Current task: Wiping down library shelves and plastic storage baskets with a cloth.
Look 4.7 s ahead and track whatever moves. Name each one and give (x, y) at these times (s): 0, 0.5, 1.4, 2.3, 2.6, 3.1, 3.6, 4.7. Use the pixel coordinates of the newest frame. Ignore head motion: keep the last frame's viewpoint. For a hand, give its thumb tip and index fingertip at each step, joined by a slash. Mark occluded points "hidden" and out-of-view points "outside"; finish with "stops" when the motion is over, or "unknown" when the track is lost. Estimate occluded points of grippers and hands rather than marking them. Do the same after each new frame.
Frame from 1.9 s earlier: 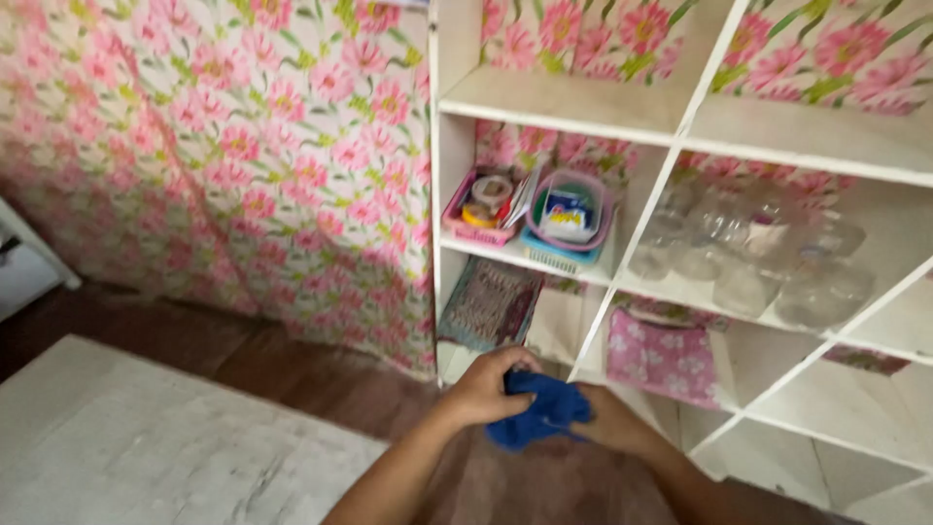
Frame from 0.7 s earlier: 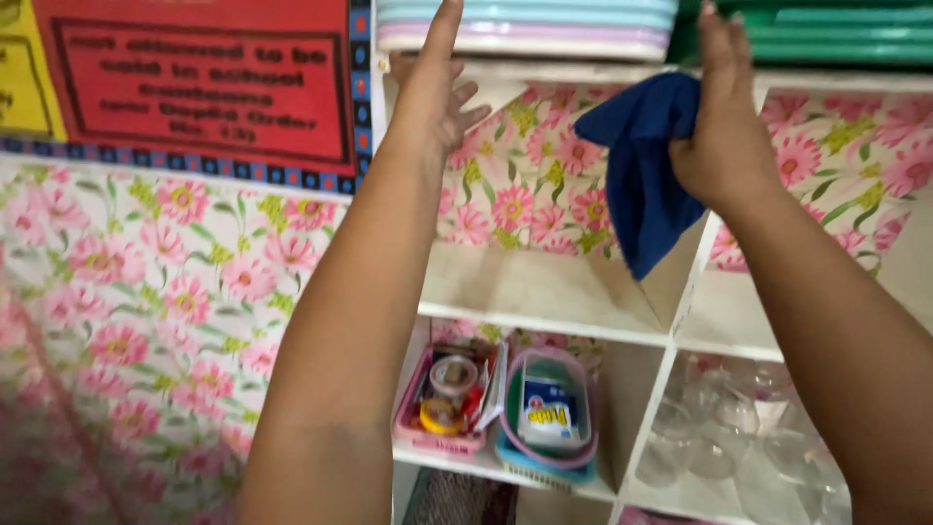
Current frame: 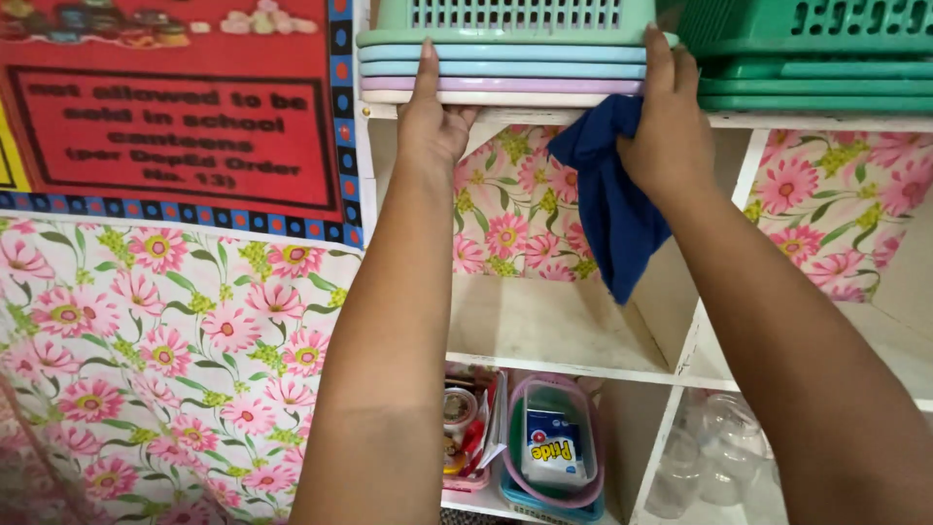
blue cloth: (612, 190) (595, 186) (631, 205) (625, 429) (608, 482) outside outside outside
mint green plastic basket: (518, 22) (515, 28) hidden (471, 265) (479, 319) (432, 463) outside outside
stack of blue and pink pastel baskets: (510, 76) (513, 73) (527, 83) (487, 422) outside outside outside outside
left hand: (429, 44)/(437, 54) (419, 35)/(423, 59) (346, 12)/(344, 38) (176, 363)/(246, 288) (156, 435)/(260, 358) outside outside unknown
right hand: (626, 141)/(654, 28) (624, 131)/(698, 30) (732, 102)/(723, 63) (716, 225)/(636, 174) (678, 291)/(615, 237) (591, 481)/(538, 429) outside outside

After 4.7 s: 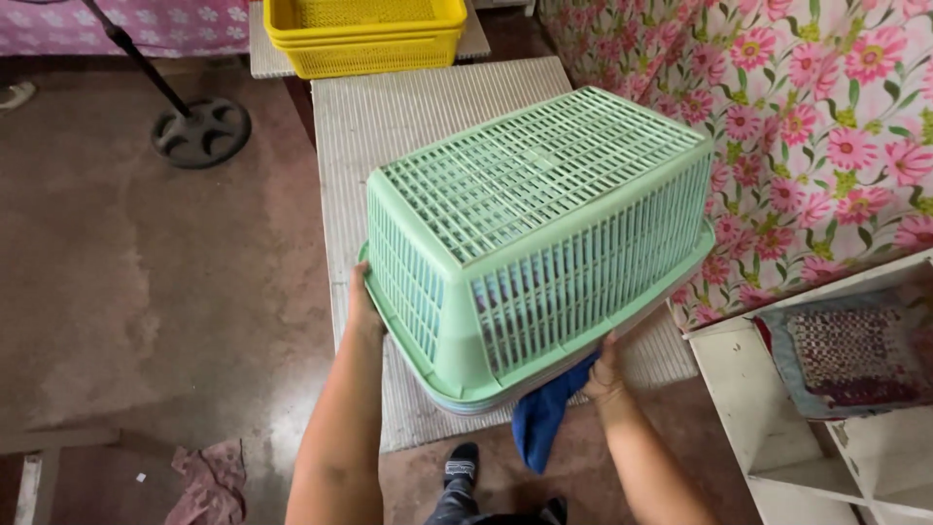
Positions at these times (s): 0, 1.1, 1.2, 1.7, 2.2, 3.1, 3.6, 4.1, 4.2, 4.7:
blue cloth: (544, 416) (540, 424) (547, 429) (623, 403) (640, 349) (579, 235) (632, 332) outside outside outside
mint green plastic basket: (536, 233) (520, 235) (524, 242) (504, 233) (499, 235) (480, 122) (461, 137) stops
stack of blue and pink pastel baskets: (532, 372) (504, 370) (509, 377) hidden hidden hidden (661, 244) stops
left hand: (370, 259)/(389, 267) (372, 340)/(367, 331) (376, 346)/(370, 337) (382, 348)/(348, 341) (445, 353)/(373, 348) (408, 180)/(357, 173) (535, 290)/(513, 257) outside/(821, 509) outside outside
right hand: (604, 329)/(581, 313) (561, 324)/(555, 342) (558, 333)/(557, 350) (600, 327)/(604, 329) (624, 306)/(666, 272) (571, 184)/(597, 164) (662, 309)/(665, 294) outside outside outside

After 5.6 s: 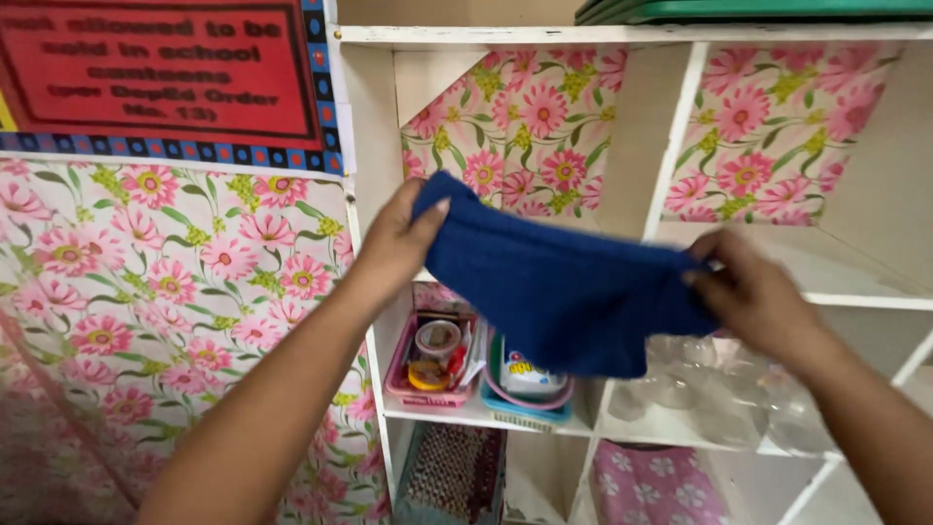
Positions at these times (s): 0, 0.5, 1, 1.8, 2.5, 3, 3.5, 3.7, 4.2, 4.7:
blue cloth: (561, 289) (517, 158) (509, 30) (519, 90) (515, 80) (496, 77) (566, 83) (507, 66) (498, 75) (455, 77)
left hand: (446, 200)/(452, 191) (375, 49)/(373, 18) outside (459, 43)/(457, 66) outside (435, 12)/(427, 6) (432, 32)/(435, 8) (418, 21)/outside (463, 84)/(466, 32) (429, 76)/(438, 36)
right hand: (691, 278)/(693, 264) (627, 103)/(632, 83) outside (480, 44)/(511, 59) (471, 42)/(502, 68) (446, 39)/(467, 36) (536, 35)/(568, 40) (420, 69)/(426, 62) (525, 78)/(503, 53) (482, 89)/(472, 53)

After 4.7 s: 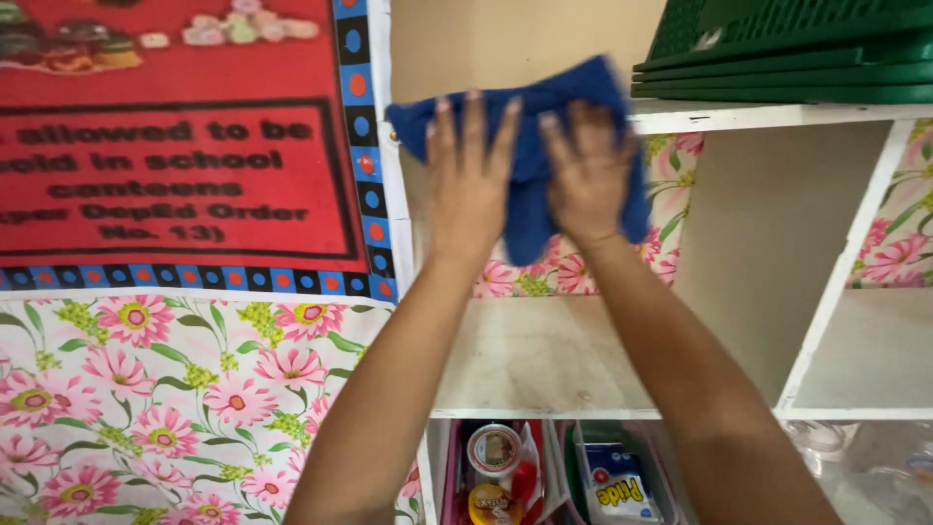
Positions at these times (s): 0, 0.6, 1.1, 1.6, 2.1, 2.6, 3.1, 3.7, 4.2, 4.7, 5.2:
blue cloth: (531, 153) (659, 141) (694, 170) (658, 300) (632, 347) (735, 349) (740, 302) (599, 349) (596, 291) (622, 57) (549, 79)
left hand: (499, 157)/(516, 107) (628, 163)/(661, 115) (627, 174)/(661, 109) (570, 287)/(575, 272) (596, 324)/(551, 310) (708, 328)/(671, 289) (622, 230)/(615, 217) (577, 358)/(557, 323) (576, 294)/(583, 279) (617, 35)/(567, 45) (543, 58)/(514, 54)
right hand: (558, 161)/(549, 120) (700, 181)/(699, 121) (744, 175)/(721, 138) unknown

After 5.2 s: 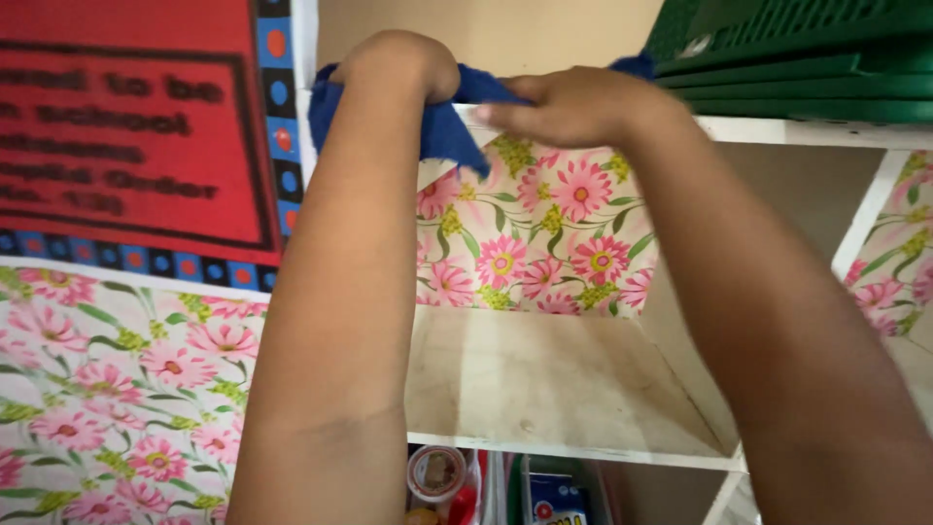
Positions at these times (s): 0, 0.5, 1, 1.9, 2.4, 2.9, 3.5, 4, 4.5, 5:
blue cloth: (459, 109) (481, 113) (472, 144) (418, 115) (527, 158) (636, 201) outside outside outside hidden
left hand: (455, 87)/(433, 79) (495, 87)/(465, 102) (518, 98)/(482, 103) (417, 66)/(400, 74) unknown
right hand: (480, 90)/(490, 93) (525, 74)/(555, 111) (501, 83)/(534, 123) (481, 92)/(470, 114) unknown

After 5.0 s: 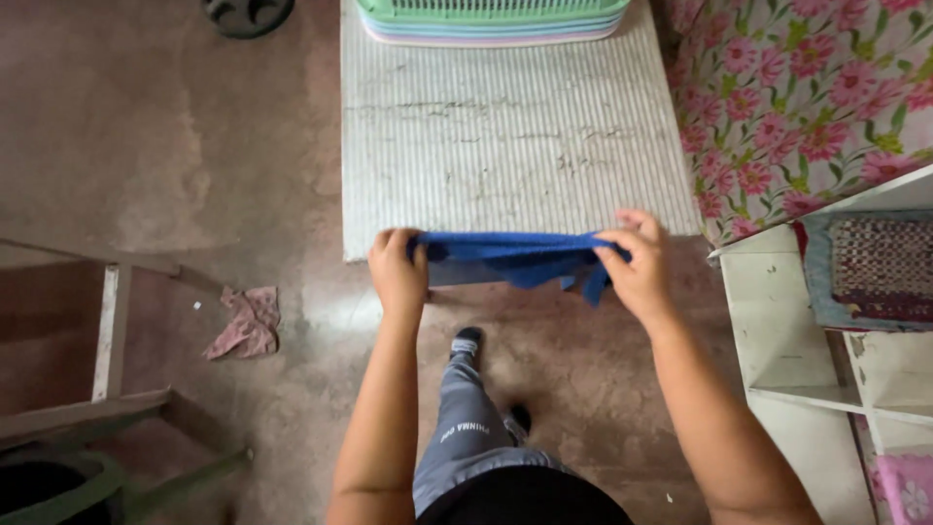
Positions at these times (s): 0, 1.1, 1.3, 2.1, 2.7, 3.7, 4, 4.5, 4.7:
blue cloth: (518, 258) (513, 165) (515, 173) (544, 190) (537, 199) (556, 198) (558, 194) (581, 172) (630, 121)
mint green plastic basket: (493, 10) (493, 10) (493, 10) (493, 10) (491, 30) outside outside outside outside
left hand: (420, 249)/(418, 236) (450, 201)/(454, 167) (454, 217)/(452, 185) (476, 186)/(480, 168) (446, 97)/(447, 82) (454, 14)/(454, 24) outside outside outside
right hand: (599, 245)/(601, 237) (481, 225)/(474, 195) (527, 201)/(533, 176) (515, 206)/(551, 167) (528, 225)/(519, 202) (547, 224)/(540, 202) (548, 221)/(545, 201) (592, 187)/(598, 167) (687, 119)/(706, 105)

